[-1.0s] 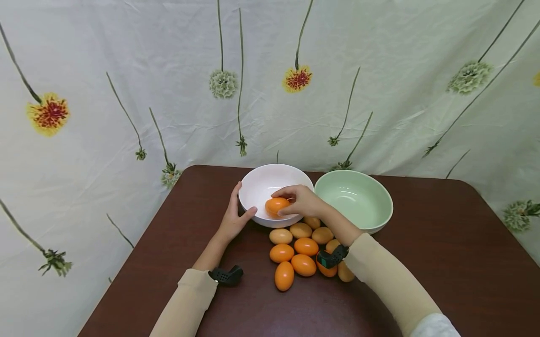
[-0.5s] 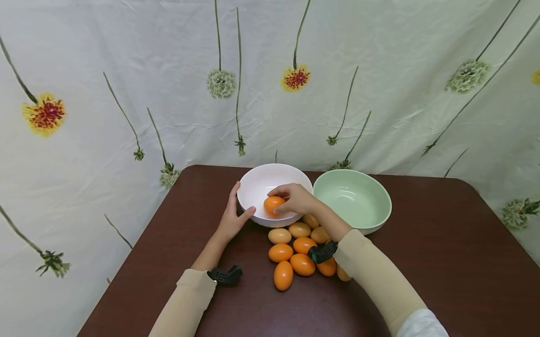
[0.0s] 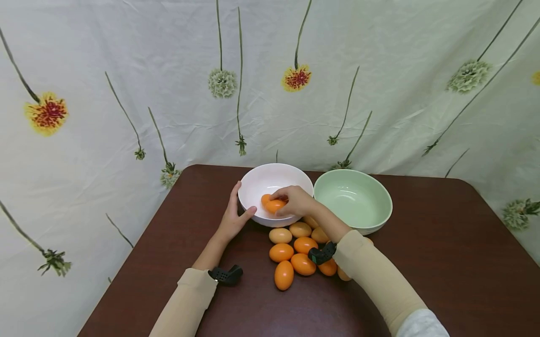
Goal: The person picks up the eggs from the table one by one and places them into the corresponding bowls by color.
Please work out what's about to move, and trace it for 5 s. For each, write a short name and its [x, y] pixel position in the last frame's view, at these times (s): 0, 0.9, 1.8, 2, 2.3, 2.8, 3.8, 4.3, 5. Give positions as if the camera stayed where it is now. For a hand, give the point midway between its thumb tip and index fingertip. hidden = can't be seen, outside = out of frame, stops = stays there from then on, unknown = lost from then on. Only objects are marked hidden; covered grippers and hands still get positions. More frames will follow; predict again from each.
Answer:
right hand: [262, 208] [265, 213] [262, 206] [262, 202] [263, 199] [266, 204] [267, 231] [266, 251] [266, 270]

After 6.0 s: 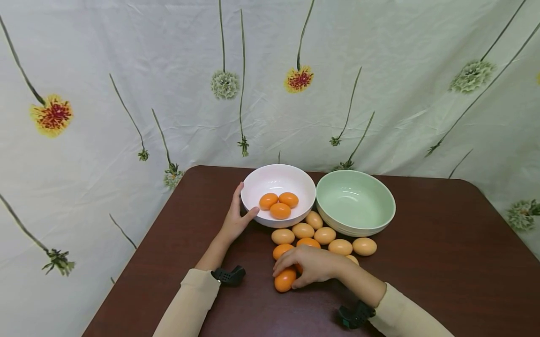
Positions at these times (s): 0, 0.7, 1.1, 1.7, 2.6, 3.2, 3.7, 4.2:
orange egg: [285, 279] [285, 281] [284, 275] [284, 256] [284, 222] [285, 204] stops
right hand: [272, 281] [272, 281] [271, 276] [271, 256] [271, 221] [273, 204] stops

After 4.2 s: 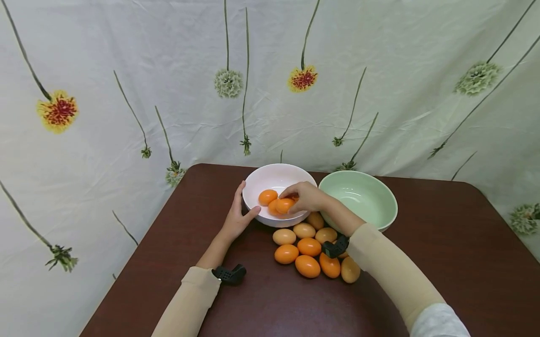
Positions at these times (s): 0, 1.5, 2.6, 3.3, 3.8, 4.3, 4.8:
right hand: [274, 206] [276, 210] [273, 198] [278, 203] [280, 212] [280, 222] [283, 239]

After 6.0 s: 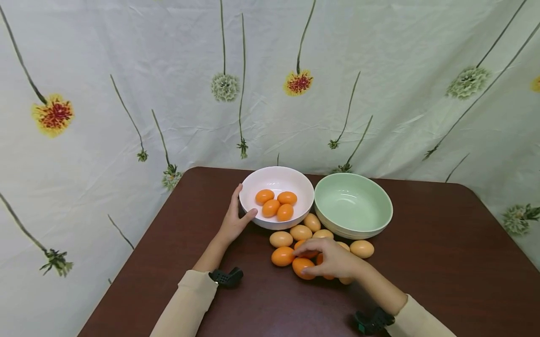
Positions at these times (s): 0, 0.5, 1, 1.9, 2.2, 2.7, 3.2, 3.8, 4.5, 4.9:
orange egg: [304, 269] [304, 269] [303, 271] [302, 274] [302, 274] [299, 265] [297, 251] [292, 229] [283, 211] [277, 215]
right hand: [286, 262] [288, 267] [287, 271] [286, 276] [286, 274] [284, 265] [282, 251] [278, 228] [270, 209] [267, 209]

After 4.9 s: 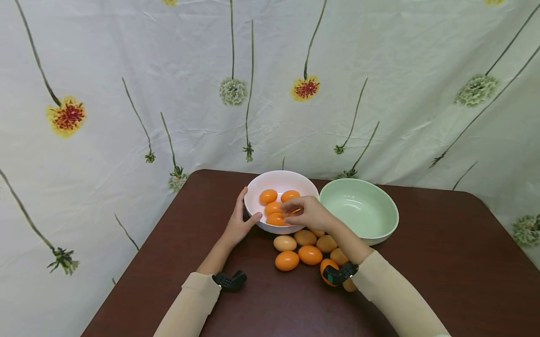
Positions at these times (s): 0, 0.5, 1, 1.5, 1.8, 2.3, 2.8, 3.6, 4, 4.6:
right hand: [272, 213] [273, 212] [278, 210] [289, 219] [290, 230] [301, 247] [312, 260] [318, 267] [317, 270] [314, 275]

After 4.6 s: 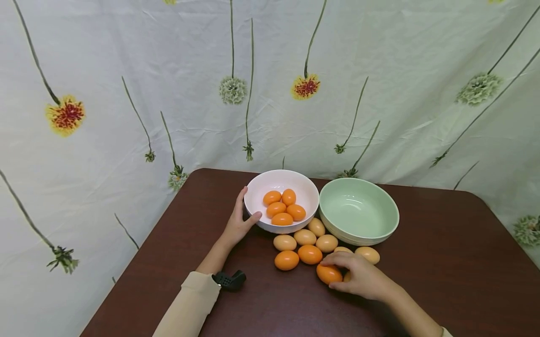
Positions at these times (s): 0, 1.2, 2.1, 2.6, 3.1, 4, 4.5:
orange egg: [329, 274] [329, 269] [319, 248] [310, 237] [302, 227] [285, 213] [283, 209]
right hand: [314, 274] [315, 269] [306, 249] [296, 237] [288, 227] [271, 212] [269, 208]

